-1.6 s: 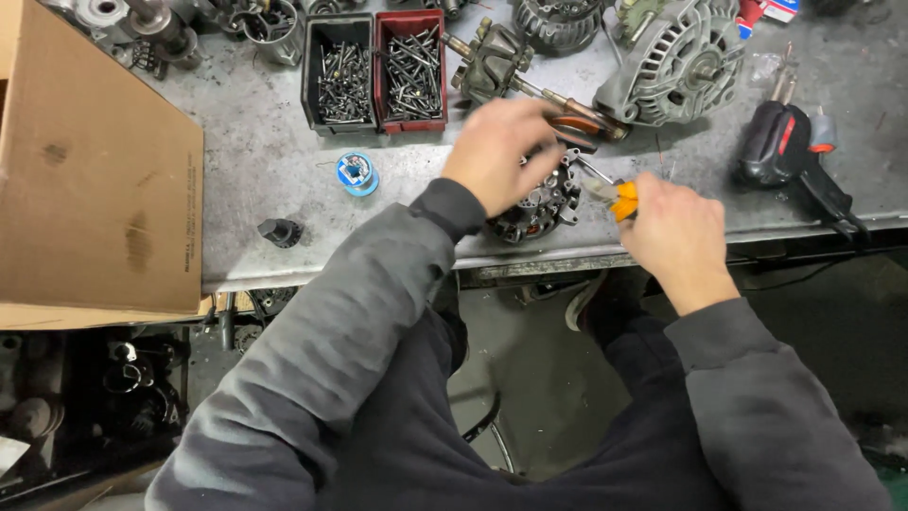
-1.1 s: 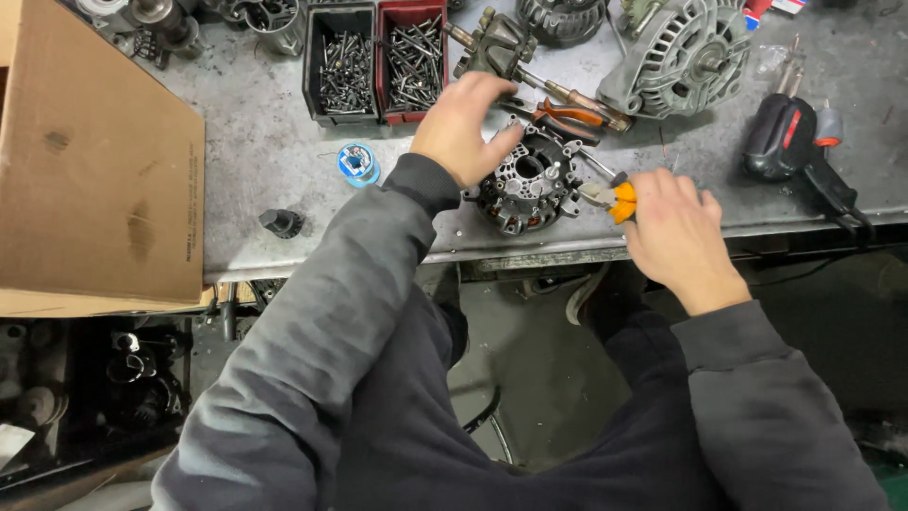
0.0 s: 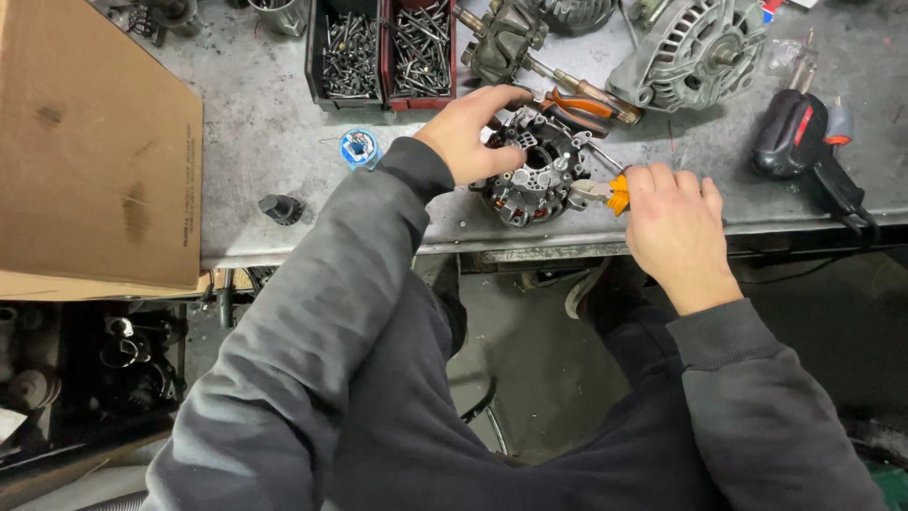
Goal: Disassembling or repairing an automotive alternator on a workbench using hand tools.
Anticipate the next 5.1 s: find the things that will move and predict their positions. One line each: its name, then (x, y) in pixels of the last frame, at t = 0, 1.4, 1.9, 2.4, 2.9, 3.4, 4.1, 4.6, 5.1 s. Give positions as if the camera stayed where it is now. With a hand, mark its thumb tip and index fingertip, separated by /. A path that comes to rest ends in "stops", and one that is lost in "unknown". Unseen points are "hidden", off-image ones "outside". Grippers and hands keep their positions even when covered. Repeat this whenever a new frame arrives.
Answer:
alternator rear housing with stator and rectifier: (533, 168) (529, 168) (541, 165) (568, 158) stops
yellow-handled side cutters: (619, 194) (587, 206) (603, 199) (662, 181) (652, 157) (657, 199) (643, 216) (626, 194) (624, 191)
left hand: (518, 158)/(528, 96) (483, 209)/(532, 122) (488, 208)/(535, 120) (554, 215)/(538, 123) (525, 190)/(542, 142) (504, 198)/(543, 131) (542, 217)/(534, 149) (541, 217)/(534, 148) (543, 214)/(541, 138)
right hand: (644, 203)/(636, 176) (613, 207)/(614, 201) (625, 213)/(627, 202) (636, 189)/(661, 179) (606, 174)/(622, 160) (638, 211)/(663, 198) (649, 239)/(654, 197) (651, 208)/(644, 167) (647, 197)/(649, 189)

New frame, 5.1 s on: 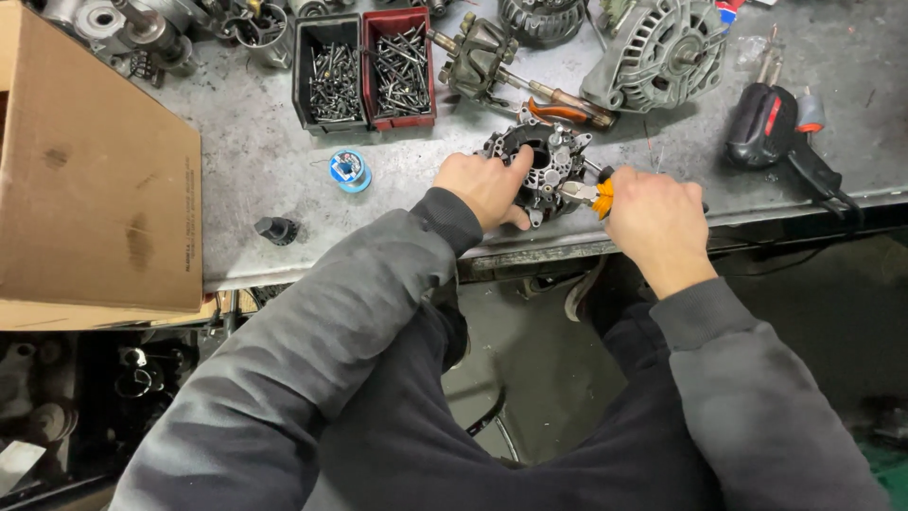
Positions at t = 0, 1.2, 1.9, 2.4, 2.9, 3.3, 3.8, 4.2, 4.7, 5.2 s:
alternator rear housing with stator and rectifier: (539, 169) (547, 167) (545, 168) (547, 167) (552, 164) (555, 161) (568, 165) (560, 168) stops
yellow-handled side cutters: (604, 199) (640, 201) (614, 196) (619, 190) (684, 178) (632, 196) (626, 190) stops
left hand: (527, 225)/(520, 153) (545, 216)/(510, 158) (538, 213)/(510, 161) (526, 220)/(506, 164) (553, 220)/(527, 194) (552, 213)/(521, 179) (582, 181)/(566, 158) (579, 182)/(580, 172) stops
right hand: (626, 203)/(628, 195) (655, 222)/(660, 196) (637, 204)/(637, 191) (643, 192)/(641, 186) (674, 200)/(707, 179) (655, 205)/(646, 176) (647, 200)/(639, 181) stops

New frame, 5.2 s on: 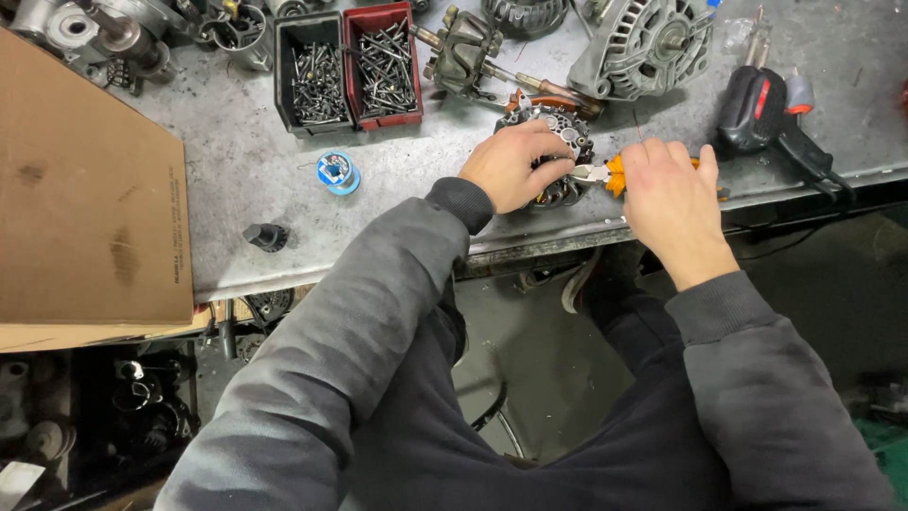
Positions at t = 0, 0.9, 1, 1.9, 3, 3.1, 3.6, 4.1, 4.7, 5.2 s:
yellow-handled side cutters: (614, 175) (611, 183) (610, 182) (625, 181) (638, 188) (638, 188) (636, 187) (632, 179) (624, 188) (628, 177)
left hand: (567, 165)/(566, 159) (569, 166)/(569, 158) (569, 167)/(569, 158) (511, 224)/(544, 102) (588, 161)/(581, 155) stops
right hand: (639, 185)/(634, 164) (627, 186)/(631, 182) (629, 190)/(632, 183) (625, 203)/(641, 180) (660, 206)/(660, 182) (660, 204)/(660, 181) (661, 202)/(659, 183) (655, 183)/(662, 174) (652, 200)/(651, 183) (657, 176)/(657, 175)

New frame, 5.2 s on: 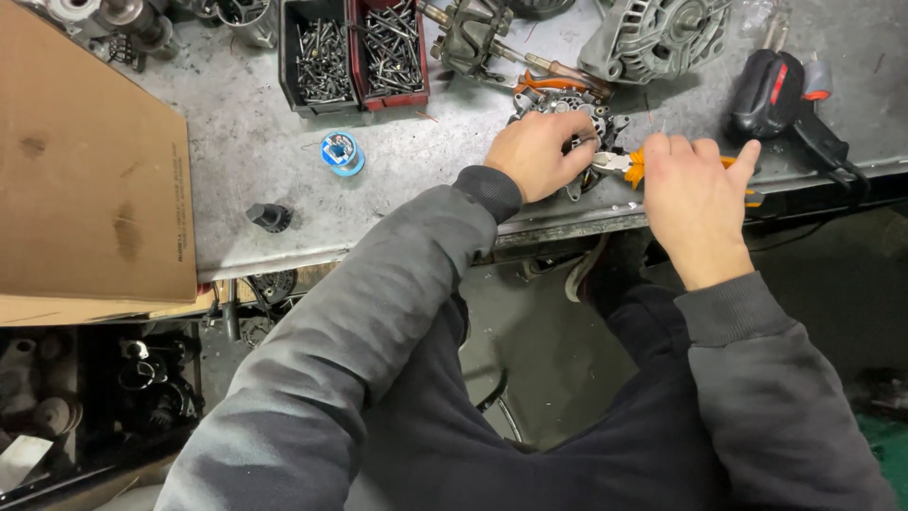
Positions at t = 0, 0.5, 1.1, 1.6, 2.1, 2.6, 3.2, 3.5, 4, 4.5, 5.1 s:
yellow-handled side cutters: (636, 168) (638, 166) (637, 172) (655, 173) (658, 183) (656, 180) (655, 182) (657, 176) (640, 180) stops
left hand: (592, 146)/(588, 139) (594, 146)/(590, 139) (595, 142)/(592, 133) (581, 141)/(572, 75) (597, 167)/(583, 118) (589, 168)/(597, 148) (591, 186)/(596, 159) (591, 183)/(601, 151) (594, 185)/(604, 137) stops
right hand: (665, 167)/(665, 166) (669, 162)/(666, 160) (657, 180)/(659, 169) (647, 185)/(676, 170) (664, 205)/(678, 181) (662, 208)/(675, 177) (656, 209)/(671, 180) (665, 205)/(672, 168) (669, 188)/(670, 181) (675, 189)/(676, 190) (669, 177)/(678, 175)

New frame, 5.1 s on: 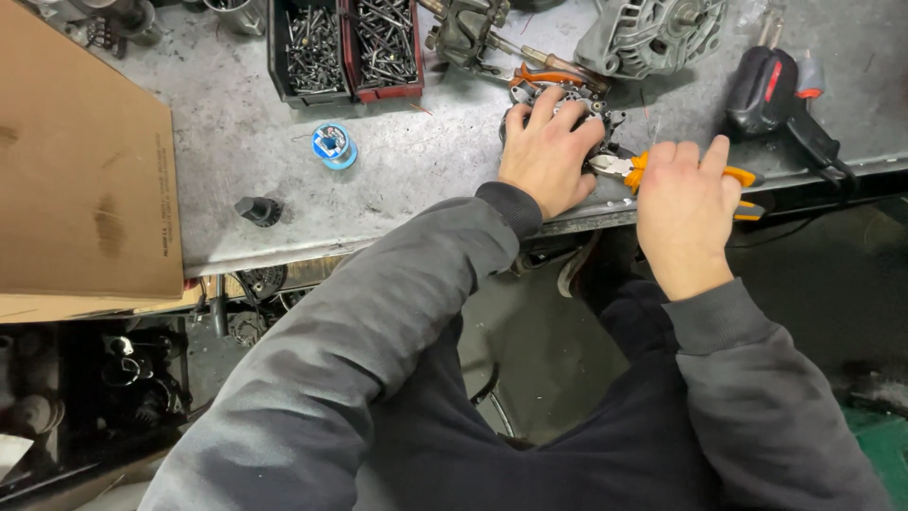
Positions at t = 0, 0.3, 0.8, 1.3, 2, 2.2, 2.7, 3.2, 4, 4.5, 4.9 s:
yellow-handled side cutters: (637, 170) (629, 169) (629, 173) (664, 165) (640, 178) (638, 177) (631, 171) (636, 174) (613, 176) (606, 177) (611, 165)
left hand: (585, 177)/(596, 135) (584, 177)/(595, 134) (585, 179)/(596, 119) (588, 187)/(589, 93) (553, 181)/(559, 84) (552, 185)/(559, 92) (567, 190)/(556, 101) (580, 186)/(557, 101) (533, 188)/(562, 102) stops
right hand: (662, 172)/(670, 171) (654, 175)/(663, 171) (663, 169)/(662, 172) (663, 185)/(687, 172) (650, 204)/(667, 178) (652, 202)/(665, 177) (646, 197)/(651, 150) (649, 198)/(655, 152) (619, 204)/(638, 168) (631, 190)/(630, 172) (634, 176)/(633, 154)

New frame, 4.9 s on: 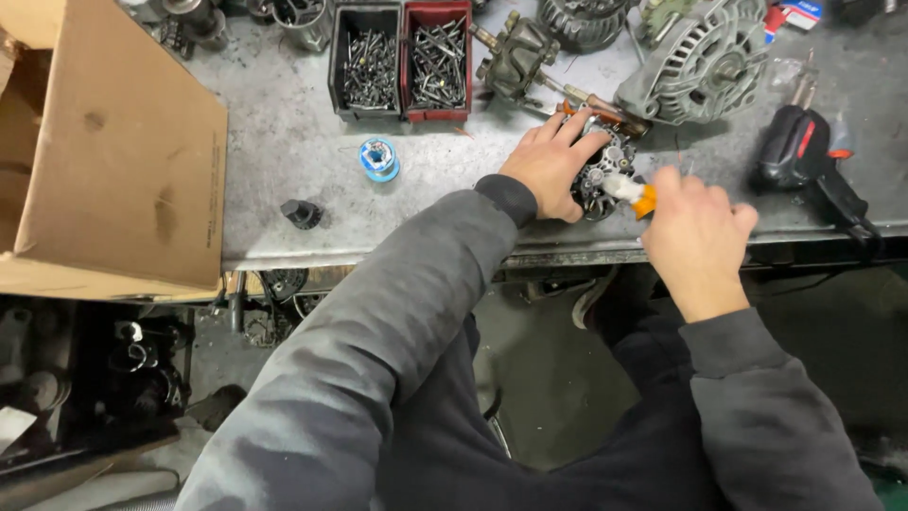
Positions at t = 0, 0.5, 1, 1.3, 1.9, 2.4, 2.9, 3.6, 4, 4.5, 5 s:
yellow-handled side cutters: (645, 200) (656, 195) (653, 213) (656, 211) (661, 214) (659, 212) (641, 211) (641, 209) (639, 212) (631, 225) (639, 217)
left hand: (569, 214)/(605, 134) (573, 214)/(607, 135) (587, 206)/(606, 136) (590, 205)/(605, 138) (598, 194)/(604, 138) (588, 215)/(608, 141) (590, 215)/(606, 142) (589, 217)/(605, 141) (587, 218)/(604, 142) (580, 220)/(606, 143) (580, 228)/(607, 149)
right hand: (666, 213)/(667, 192) (660, 225)/(670, 192) (660, 238)/(671, 206) (660, 237)/(670, 201) (648, 231)/(671, 209) (641, 225)/(666, 207) (667, 226)/(666, 209) (666, 210)/(664, 207) (666, 218)/(668, 201) (640, 255)/(634, 246) (659, 251)/(657, 246)

